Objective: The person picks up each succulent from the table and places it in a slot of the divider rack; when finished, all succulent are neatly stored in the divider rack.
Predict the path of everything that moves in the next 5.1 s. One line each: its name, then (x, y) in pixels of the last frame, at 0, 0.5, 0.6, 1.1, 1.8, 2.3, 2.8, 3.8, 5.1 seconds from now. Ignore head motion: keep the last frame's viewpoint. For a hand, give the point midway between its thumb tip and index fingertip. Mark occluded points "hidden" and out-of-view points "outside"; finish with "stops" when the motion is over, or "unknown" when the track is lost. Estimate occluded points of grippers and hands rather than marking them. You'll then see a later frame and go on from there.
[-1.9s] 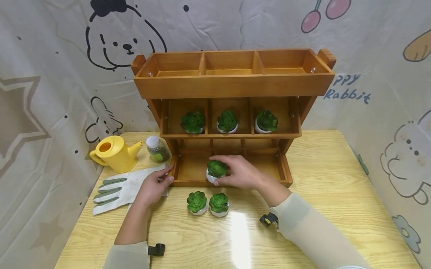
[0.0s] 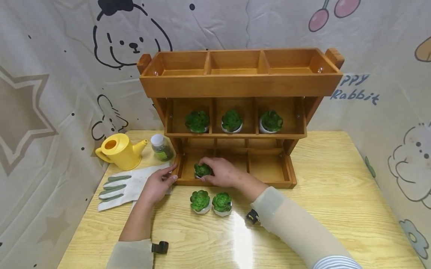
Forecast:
green succulent in white pot: (222, 204) (222, 204) (222, 204) (222, 204) (222, 204) (222, 204) (222, 204) (225, 201) (230, 172)
right hand: (200, 171) (201, 170) (202, 170) (208, 170) (219, 178) (223, 193) (221, 203) (223, 199) (229, 171)

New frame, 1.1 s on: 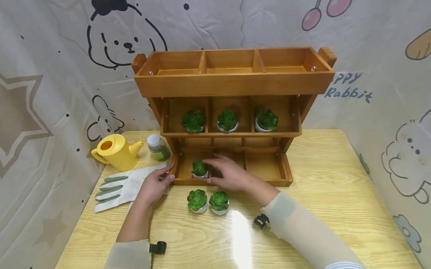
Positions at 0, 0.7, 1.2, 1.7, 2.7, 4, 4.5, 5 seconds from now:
green succulent in white pot: (219, 203) (219, 203) (219, 203) (219, 203) (222, 200) (227, 170) stops
right hand: (205, 169) (215, 177) (220, 192) (218, 201) (220, 198) (225, 170) stops

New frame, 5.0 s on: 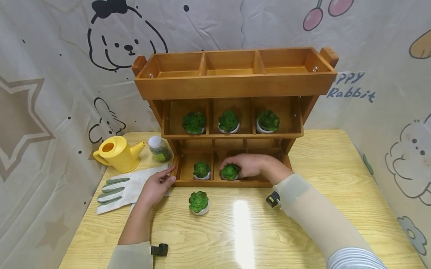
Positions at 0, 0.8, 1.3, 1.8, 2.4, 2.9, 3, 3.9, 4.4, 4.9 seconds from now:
green succulent in white pot: (199, 203) (199, 203) (199, 203) (199, 203) (199, 203) (199, 203) (199, 203) (200, 204) (206, 203) (218, 201)
right hand: (229, 172) (228, 169) (223, 170) (213, 182) (203, 195) (198, 200) (197, 201) (198, 201) (203, 200) (215, 198)

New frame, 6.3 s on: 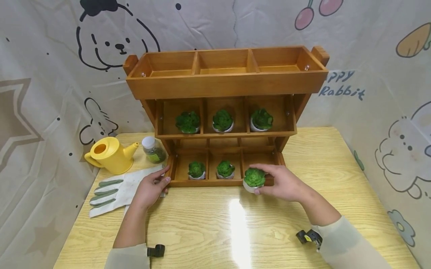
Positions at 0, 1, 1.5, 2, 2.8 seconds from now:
green succulent in white pot: (254, 180) (262, 168) (257, 167) (255, 168) (254, 169)
right hand: (251, 178) (258, 166) (253, 165) (251, 166) (250, 167)

